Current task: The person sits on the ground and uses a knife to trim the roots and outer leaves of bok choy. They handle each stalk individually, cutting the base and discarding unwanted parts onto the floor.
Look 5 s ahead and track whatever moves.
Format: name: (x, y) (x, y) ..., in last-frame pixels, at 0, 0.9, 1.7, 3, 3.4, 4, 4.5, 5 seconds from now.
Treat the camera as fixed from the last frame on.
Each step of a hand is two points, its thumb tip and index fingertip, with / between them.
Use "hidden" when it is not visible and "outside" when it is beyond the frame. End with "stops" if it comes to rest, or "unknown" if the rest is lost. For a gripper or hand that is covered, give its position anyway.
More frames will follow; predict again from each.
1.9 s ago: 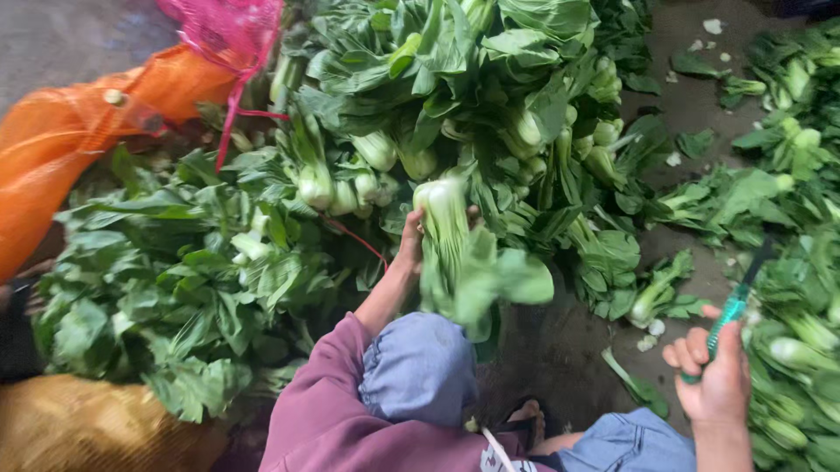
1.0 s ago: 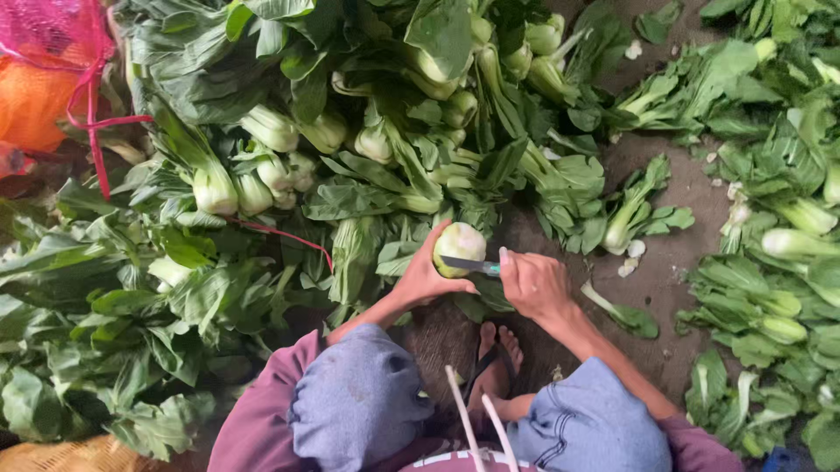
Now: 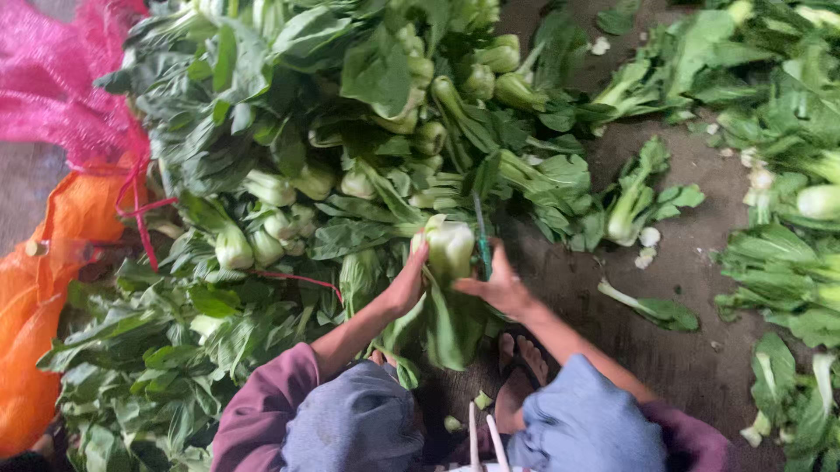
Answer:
teal-handled knife: (483, 241) hidden (495, 257) (484, 286) (477, 296) (531, 265) (699, 260) (473, 272)
bok choy: hidden hidden (450, 273) (458, 290) (458, 289) (495, 295) hidden hidden
slender bok choy: (374, 228) (374, 228) (374, 228) (374, 228) (374, 228) (374, 228) (432, 232) (462, 258)
left hand: (422, 244)/(439, 230) (374, 252)/(346, 247) (462, 305)/(456, 263) (456, 319)/(461, 286) (462, 322)/(463, 275) (456, 271)/(444, 239) (440, 247)/(420, 207) (478, 280)/(462, 248)
right hand: (468, 287)/(480, 237) (797, 277)/(779, 262) (493, 266)/(478, 272) (493, 285)/(506, 291) (488, 299)/(502, 300) (513, 284)/(513, 273) (710, 255)/(691, 243) (489, 257)/(493, 267)

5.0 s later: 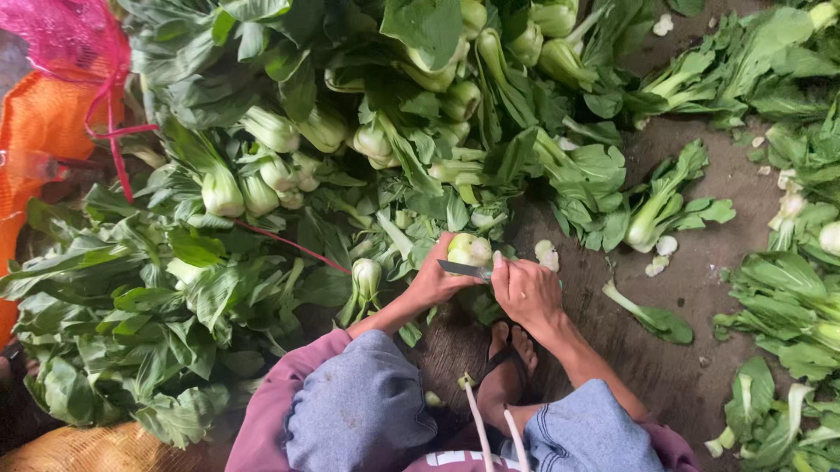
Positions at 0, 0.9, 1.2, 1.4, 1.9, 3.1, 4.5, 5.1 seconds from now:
teal-handled knife: (478, 273) (517, 264) (656, 263) (618, 256) (584, 257) hidden hidden (433, 264)
slender bok choy: (469, 256) (490, 286) (606, 286) (574, 284) (549, 292) (502, 289) hidden hidden
small bok choy: (365, 282) (365, 282) (363, 277) (361, 275) (367, 233) (458, 285) hidden hidden
left hand: (481, 280)/(468, 241) (462, 273)/(471, 270) (400, 279)/(368, 276) (381, 281)/(348, 267) (351, 208)/(380, 212) (460, 306)/(461, 273) (394, 297)/(425, 248) (398, 299)/(401, 295)
right hand: (498, 260)/(499, 269) (500, 284)/(501, 256) (650, 283)/(633, 253) (598, 286)/(593, 255) (559, 295)/(556, 260) (497, 306)/(508, 267) outside (420, 263)/(419, 257)

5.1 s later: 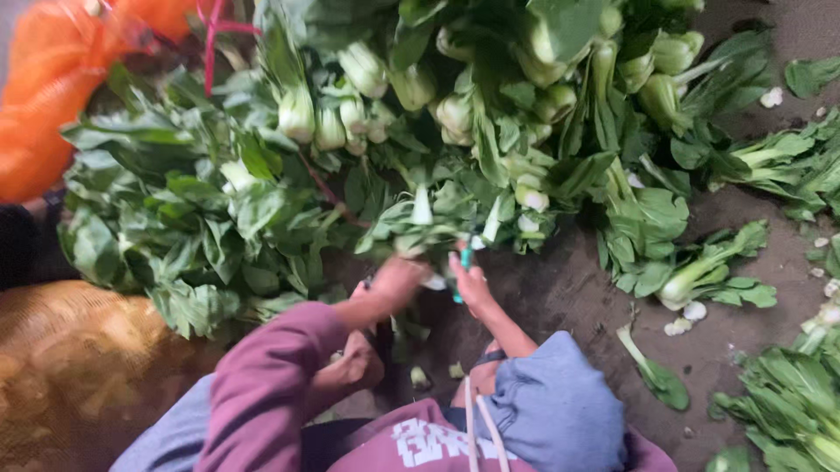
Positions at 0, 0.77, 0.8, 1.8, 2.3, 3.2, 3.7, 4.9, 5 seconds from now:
teal-handled knife: (465, 260) (570, 211) (570, 219) (497, 261) (497, 256) (572, 254) (587, 232) (587, 256) (561, 254)
short bok choy: hidden (524, 203) (523, 211) (483, 247) (478, 243) (552, 276) (579, 219) (548, 256) (536, 254)
small bok choy: hidden hidden hidden (576, 206) (576, 206) (576, 206) (562, 203) (476, 226) (474, 225)
left hand: (419, 281)/(423, 278) (361, 126)/(367, 136) (397, 168)/(402, 153) (485, 269)/(494, 257) (483, 267)/(491, 249) (445, 232)/(446, 229) (437, 243)/(432, 214) (484, 239)/(496, 204) (475, 244)/(487, 206)
right hand: (453, 254)/(452, 248) (532, 231)/(550, 205) (528, 239)/(543, 212) (496, 265)/(524, 272) (494, 257)/(518, 262) (544, 280)/(540, 257) (558, 204)/(594, 205) (525, 269)/(551, 238) (513, 269)/(541, 235)

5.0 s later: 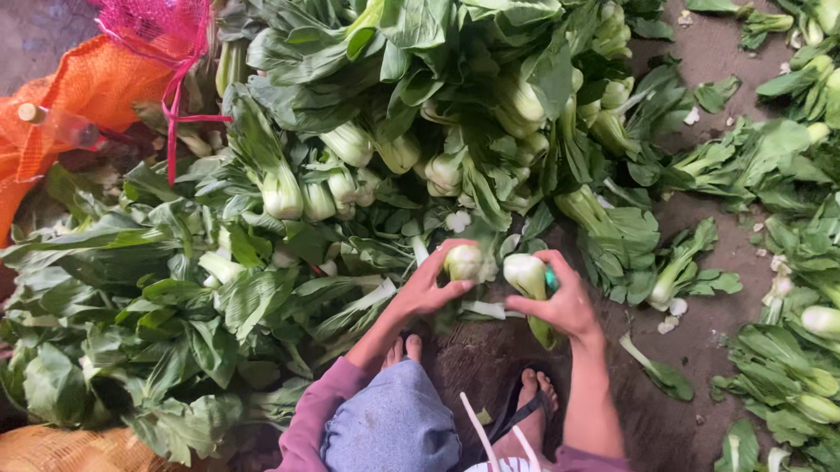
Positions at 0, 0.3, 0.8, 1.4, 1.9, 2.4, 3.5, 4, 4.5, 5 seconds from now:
teal-handled knife: (550, 278) (493, 282) (493, 289) (555, 265) (518, 265) outside (551, 278) (487, 292) (530, 258) (508, 260)
short bok choy: (528, 282) (497, 289) (495, 296) (536, 286) (483, 291) hidden hidden hidden hidden hidden
small bok choy: (462, 265) (458, 263) (466, 272) (462, 284) (467, 274) hidden hidden hidden hidden hidden
leafy bok choy: (606, 232) (606, 232) (606, 232) (606, 232) (606, 232) (606, 232) (470, 273) (467, 275) (469, 290) (481, 282)
left hand: (470, 284)/(471, 245) (472, 286)/(457, 244) (477, 295)/(464, 260) (448, 265)/(462, 260) (416, 260)/(420, 249) (353, 328)/(334, 294) (490, 305)/(463, 247) (481, 304)/(453, 261) (477, 309)/(456, 273) (451, 272)/(474, 264)
right hand: (511, 301)/(526, 263) (489, 302)/(503, 272) (485, 307)/(498, 279) (520, 285)/(524, 269) (475, 287)/(484, 272) (837, 229)/outside (537, 292)/(542, 273) (505, 276)/(511, 285) (537, 252)/(548, 278) (480, 299)/(489, 260)

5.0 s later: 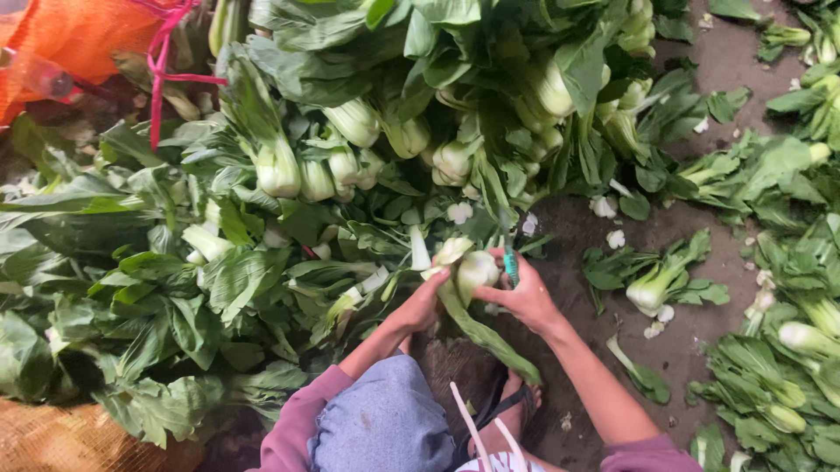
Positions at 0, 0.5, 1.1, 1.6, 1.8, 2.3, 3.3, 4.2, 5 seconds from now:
teal-handled knife: (509, 258) (722, 206) (704, 218) (624, 202) (604, 212) (504, 288) (581, 266) (589, 254) (760, 371)
leafy bok choy: (476, 275) (641, 239) (624, 259) (571, 243) (557, 251) (518, 310) (568, 284) (558, 315) (507, 300)
plump bok choy: (406, 132) (406, 132) (406, 132) (402, 108) (423, 117) (475, 253) (485, 268) (460, 262) (487, 281)
thick bok choy: (451, 161) (451, 161) (451, 161) (451, 161) (451, 161) (451, 161) (451, 161) (451, 161) (426, 179)
left hand: (449, 265)/(472, 258) (451, 267)/(439, 264) (462, 174)/(454, 127) (403, 114)/(421, 92) (428, 168)/(454, 121) (487, 296)/(479, 224) (484, 294)/(484, 247) (429, 208)/(453, 215) (408, 185)/(410, 160)
right hand: (477, 296)/(489, 255) (677, 242)/(665, 216) (676, 264)/(658, 213) (585, 258)/(587, 205) (555, 270)/(565, 218) (513, 318)/(526, 278) (540, 300)/(558, 262) (564, 319)/(540, 266) (520, 294)/(519, 298)

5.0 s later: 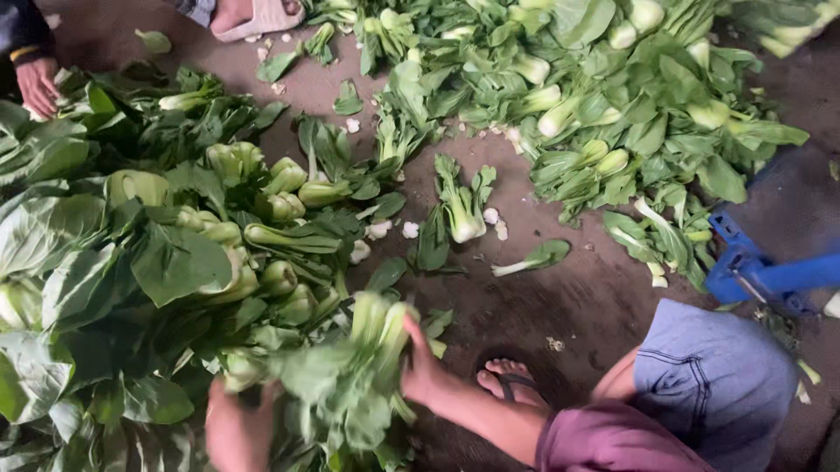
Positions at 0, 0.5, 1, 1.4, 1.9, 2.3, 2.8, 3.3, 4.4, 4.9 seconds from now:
teal-handled knife: (495, 190) (585, 137) (418, 229) (361, 283) (332, 372) (341, 292) (350, 292) (360, 315) (408, 273) hidden
leafy bok choy: (381, 347) (643, 47) hidden hidden hidden hidden hidden hidden hidden hidden
plump bok choy: (352, 361) (629, 26) hidden hidden hidden hidden hidden hidden hidden hidden
thick bok choy: (244, 367) (248, 360) (255, 363) outside (281, 402) (298, 408) (319, 391) (322, 384) (389, 318) (534, 201)
left hand: (247, 382)/(222, 373) (277, 360)/(226, 364) (293, 367)/(240, 367) outside/(181, 440) (334, 387)/(296, 373) (353, 389)/(313, 371) (369, 380)/(326, 365) (368, 374)/(328, 364) (296, 406)/(255, 406) (297, 407)/(275, 392)
right hand: (385, 330)/(404, 320) (586, 120)/(570, 118) (409, 241)/(404, 245) (364, 295)/(354, 304) (320, 353)/(344, 351) (345, 303)/(356, 294) (357, 294)/(362, 283) (363, 300)/(393, 307) (409, 294)/(398, 276) (524, 204)/(521, 195)

